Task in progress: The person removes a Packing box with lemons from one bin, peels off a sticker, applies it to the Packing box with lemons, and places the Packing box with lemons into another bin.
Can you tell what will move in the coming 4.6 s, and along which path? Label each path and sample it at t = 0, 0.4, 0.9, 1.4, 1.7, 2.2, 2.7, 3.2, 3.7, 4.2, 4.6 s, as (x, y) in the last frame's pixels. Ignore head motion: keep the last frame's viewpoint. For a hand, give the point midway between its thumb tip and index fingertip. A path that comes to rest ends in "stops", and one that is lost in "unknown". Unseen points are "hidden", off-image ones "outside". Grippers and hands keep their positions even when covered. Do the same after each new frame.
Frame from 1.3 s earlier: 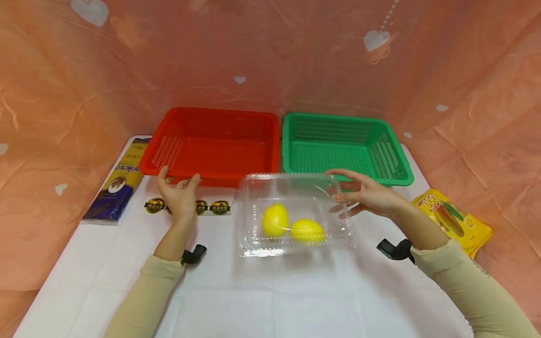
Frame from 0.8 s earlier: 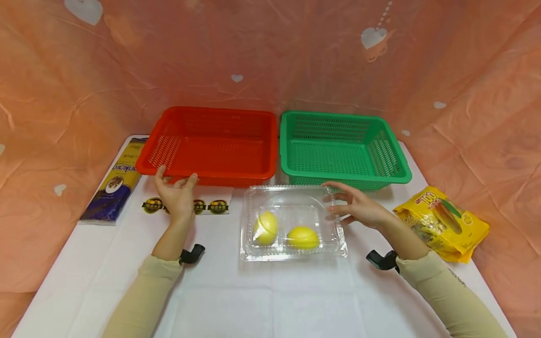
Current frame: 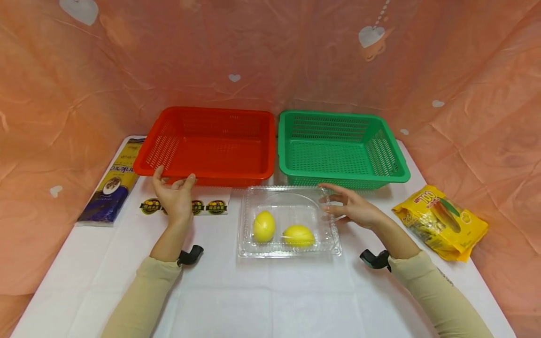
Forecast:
white sticker backing sheet: (193, 203) (193, 203) (193, 203) (184, 202) (188, 203) (181, 205) (182, 170) (269, 162) (294, 173) (305, 178) (305, 179)
round black and yellow sticker: (150, 206) (150, 206) (151, 206) (151, 206) (155, 210) (142, 209) (129, 185) (230, 174) (274, 184) (280, 187) (283, 184)
left hand: (174, 170) (174, 170) (145, 177) (138, 199) (140, 202) (132, 201) (119, 179) (216, 168) (261, 182) (275, 186) (272, 189)
right hand: (319, 196) (322, 196) (331, 198) (342, 196) (343, 196) (345, 196) (346, 190) (330, 180) (286, 192) (283, 198) (289, 194)

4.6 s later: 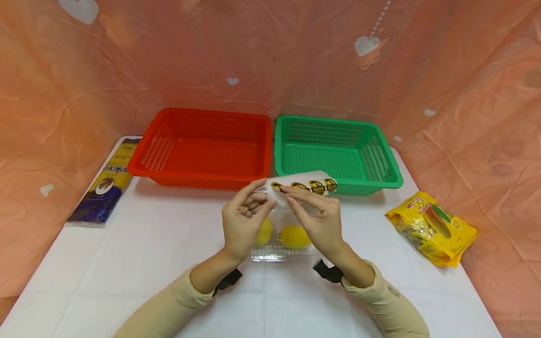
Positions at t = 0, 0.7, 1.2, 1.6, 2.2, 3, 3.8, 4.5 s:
white sticker backing sheet: (300, 183) (267, 182) (179, 199) (180, 208) (182, 218) stops
round black and yellow sticker: (278, 188) (296, 182) (317, 184) (318, 185) (318, 186) (305, 192) (293, 209) (285, 214)
left hand: (268, 192) (223, 188) (126, 201) unknown
right hand: (284, 197) (307, 186) (325, 188) (326, 188) (327, 188) (312, 198) (295, 212) (288, 218)

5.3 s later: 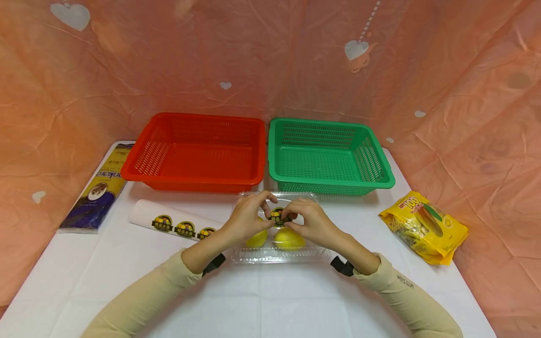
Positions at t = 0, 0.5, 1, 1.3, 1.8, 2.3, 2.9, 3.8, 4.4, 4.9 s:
clear plastic box with lemons: (278, 228) (278, 228) (278, 228) (278, 228) (278, 228) (278, 228) (278, 228) (278, 228) (277, 227) (289, 222)
round black and yellow sticker: (278, 217) (278, 217) (278, 217) (279, 218) (278, 218) (278, 218) (278, 218) (278, 218) (278, 218) (290, 211)
left hand: (272, 214) (274, 213) (273, 209) (273, 205) (270, 200) (268, 198) (274, 205) (239, 206) (237, 209) (248, 199)
right hand: (281, 223) (279, 223) (277, 208) (280, 204) (279, 199) (279, 198) (281, 206) (384, 178) (373, 181) (374, 181)

